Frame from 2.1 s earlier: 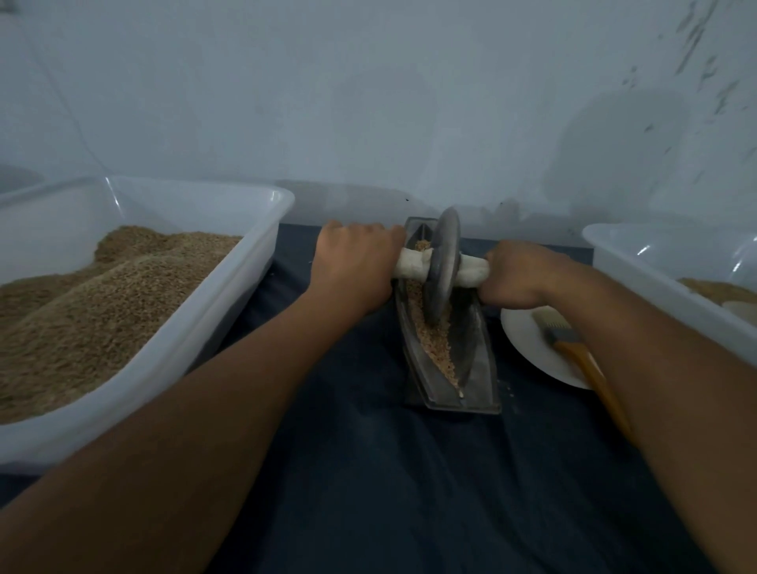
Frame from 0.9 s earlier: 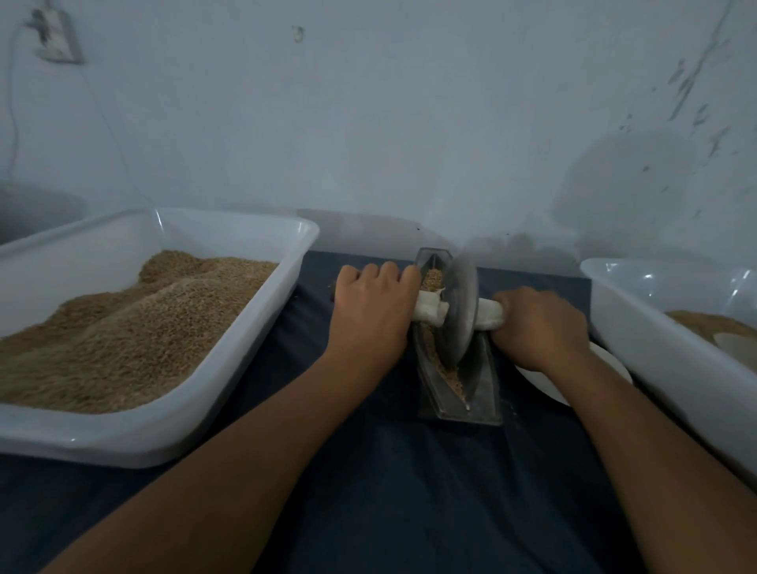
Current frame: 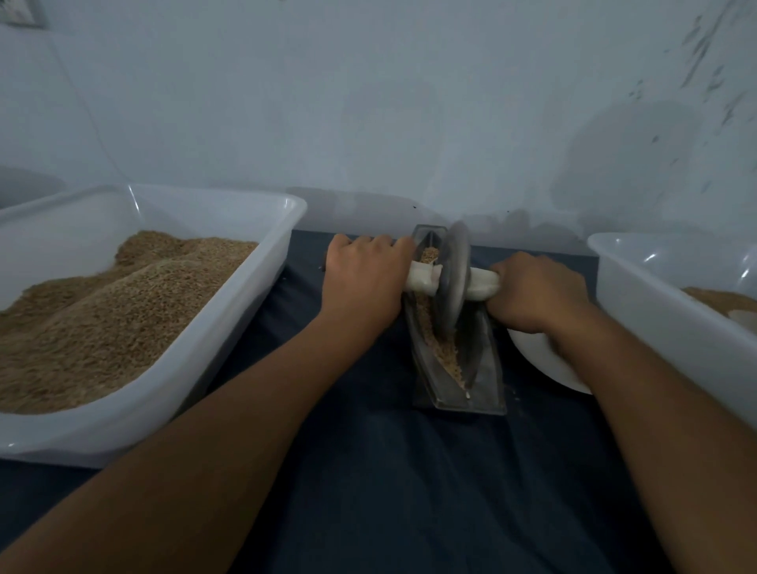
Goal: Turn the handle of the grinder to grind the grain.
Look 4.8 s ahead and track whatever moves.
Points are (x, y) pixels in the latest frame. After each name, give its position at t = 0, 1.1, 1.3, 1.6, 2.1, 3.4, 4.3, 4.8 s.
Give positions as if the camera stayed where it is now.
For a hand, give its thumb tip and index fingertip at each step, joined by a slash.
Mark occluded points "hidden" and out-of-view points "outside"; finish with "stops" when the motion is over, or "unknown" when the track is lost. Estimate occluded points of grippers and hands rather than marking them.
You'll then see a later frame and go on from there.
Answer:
metal grinding wheel with white-wrapped handle: (452, 281) (449, 265) (448, 262) (448, 264) (453, 272) (462, 283) (457, 296) (450, 282)
left hand: (388, 275)/(395, 262) (387, 250)/(394, 244) (388, 247)/(393, 242) (386, 250)/(392, 244) (385, 261)/(395, 256) (378, 276)/(384, 263) (386, 296)/(388, 277) (384, 285)/(385, 271)
right hand: (490, 302)/(491, 296) (482, 300)/(489, 292) (481, 297)/(489, 289) (480, 292)/(487, 287) (485, 294)/(487, 285) (511, 299)/(513, 280) (493, 314)/(494, 303) (488, 300)/(487, 278)

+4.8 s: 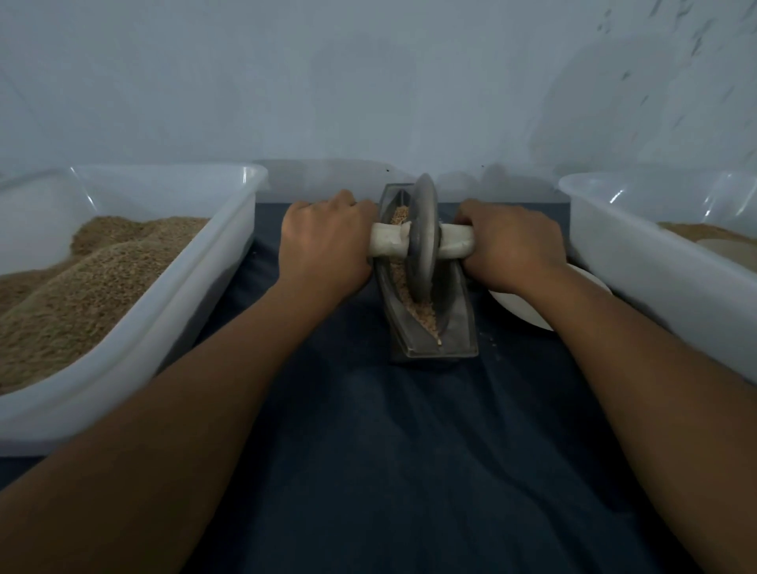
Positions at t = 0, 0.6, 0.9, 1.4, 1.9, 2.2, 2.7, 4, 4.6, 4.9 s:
metal grinding wheel with white-wrapped handle: (422, 239) (417, 227) (410, 224) (411, 222) (419, 227) (423, 233) (424, 250) (417, 224) stops
left hand: (355, 248)/(354, 233) (358, 235)/(356, 220) (361, 229)/(357, 216) (352, 226)/(351, 214) (351, 232)/(353, 217) (354, 239)/(355, 223) (352, 263)/(351, 237) (355, 226)/(358, 210) (357, 216)/(360, 204) (357, 217)/(358, 207)
right hand: (462, 253)/(459, 232) (465, 247)/(448, 180) (458, 241)/(444, 173) (452, 232)/(435, 178) (457, 237)/(445, 187) (461, 245)/(452, 197) (468, 259)/(469, 242) (453, 232)/(445, 208) (455, 225)/(442, 204) (456, 226)/(447, 207)

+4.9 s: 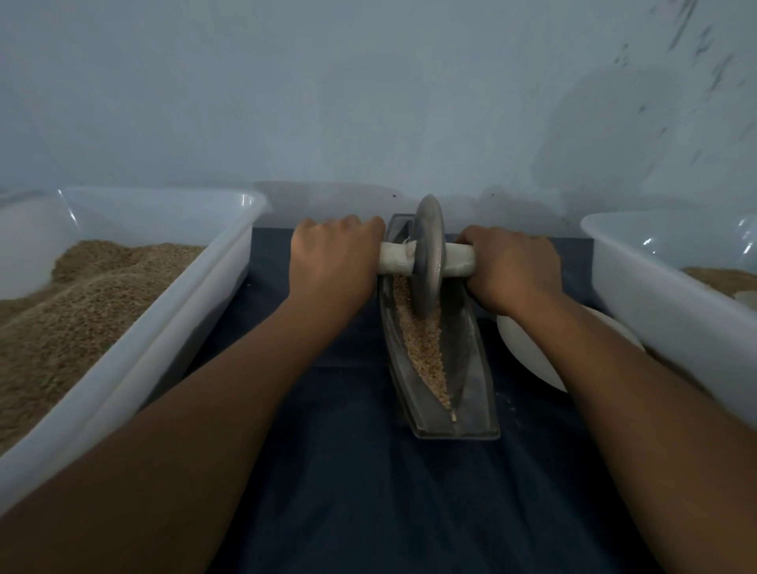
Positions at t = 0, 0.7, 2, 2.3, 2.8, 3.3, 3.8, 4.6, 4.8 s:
metal grinding wheel with white-wrapped handle: (428, 258) (431, 279) (441, 303) (440, 298) (427, 282) (427, 264) (429, 254) (429, 275) (430, 278)
left hand: (361, 252)/(363, 242) (359, 286)/(362, 259) (354, 307)/(357, 284) (358, 300)/(363, 284) (359, 283)/(360, 277) (361, 262)/(362, 253) (361, 247)/(365, 240) (360, 277)/(361, 260) (361, 280)/(363, 260)
right hand: (468, 264)/(458, 244) (470, 290)/(475, 268) (492, 315)/(500, 303) (483, 312)/(488, 297) (469, 290)/(465, 244) (462, 281)/(448, 226) (461, 275)/(449, 218) (470, 286)/(465, 242) (467, 288)/(462, 258)

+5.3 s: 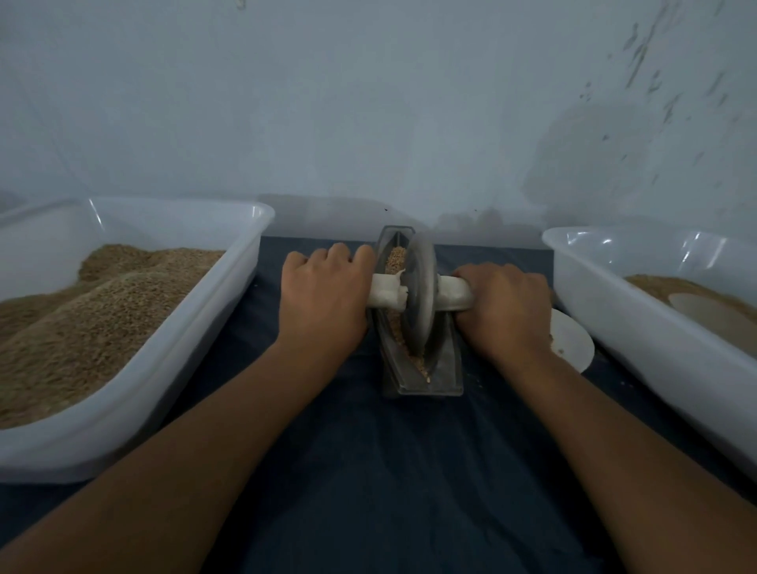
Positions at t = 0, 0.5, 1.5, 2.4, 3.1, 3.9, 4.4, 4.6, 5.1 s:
metal grinding wheel with white-wrapped handle: (420, 292) (419, 296) (413, 295) (408, 270) (418, 258) (399, 255) (417, 256) (414, 256) (416, 266)
left hand: (352, 294)/(355, 273) (349, 302)/(350, 283) (350, 303)/(346, 284) (351, 272)/(351, 255) (358, 243)/(365, 239) (353, 260)/(353, 248) (364, 242)/(369, 236) (361, 244)/(365, 238) (358, 261)/(360, 248)
right hand: (460, 296)/(460, 296) (466, 298)/(464, 298) (457, 300)/(451, 285) (444, 274)/(433, 230) (444, 275)/(432, 234) (432, 260)/(416, 222) (443, 273)/(425, 237) (442, 270)/(426, 234) (445, 277)/(433, 246)

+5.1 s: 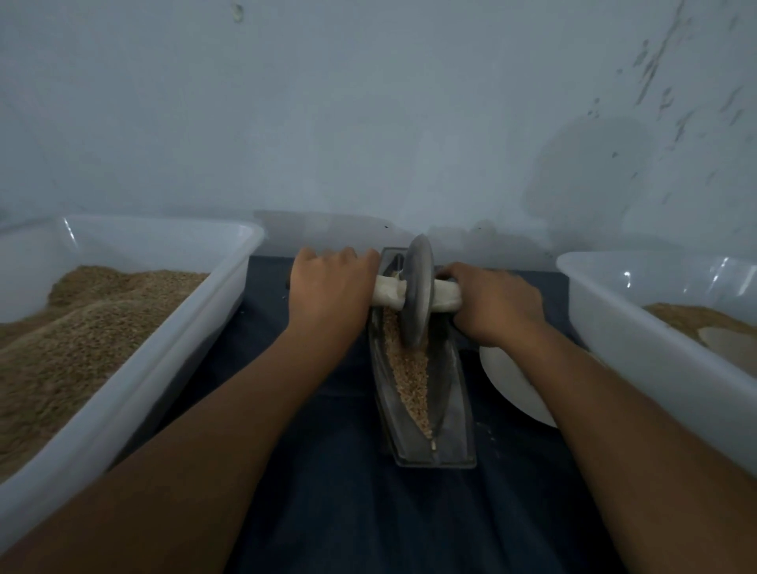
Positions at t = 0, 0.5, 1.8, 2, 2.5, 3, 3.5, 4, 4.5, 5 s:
metal grinding wheel with white-wrapped handle: (418, 293) (417, 316) (424, 320) (420, 315) (414, 301) (415, 287) (415, 291) (415, 307) (426, 325) (415, 315)
left hand: (355, 287)/(356, 274) (351, 317)/(353, 293) (356, 325)/(354, 303) (354, 321)/(353, 297) (350, 306)/(355, 286) (357, 292)/(360, 272) (353, 293)/(356, 276) (351, 306)/(355, 287) (350, 324)/(357, 303) (348, 307)/(352, 297)
right hand: (450, 306)/(437, 271) (453, 326)/(445, 293) (456, 327)/(451, 305) (455, 320)/(448, 297) (456, 313)/(444, 260) (445, 301)/(432, 250) (448, 302)/(437, 256) (453, 319)/(446, 279) (457, 337)/(448, 298) (455, 323)/(453, 300)

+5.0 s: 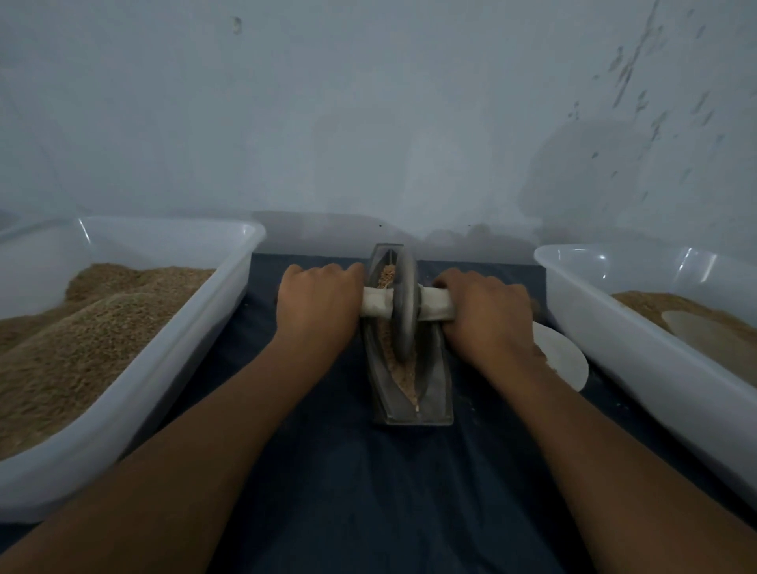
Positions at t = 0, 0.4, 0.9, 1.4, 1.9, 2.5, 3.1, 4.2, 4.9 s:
metal grinding wheel with white-wrapped handle: (406, 303) (404, 289) (404, 281) (406, 295) (407, 308) (404, 312) stops
left hand: (344, 297)/(348, 287) (346, 288)/(350, 274) (350, 276)/(352, 265) (345, 293)/(349, 278) (346, 315)/(346, 294) (345, 321)/(342, 300) stops
right hand: (443, 310)/(440, 289) (442, 301)/(433, 275) (437, 293)/(423, 259) (444, 301)/(434, 278) (441, 312)/(438, 292) (447, 317)/(448, 304) (447, 314)/(447, 306) (448, 313)/(446, 303) (469, 313)/(464, 303)

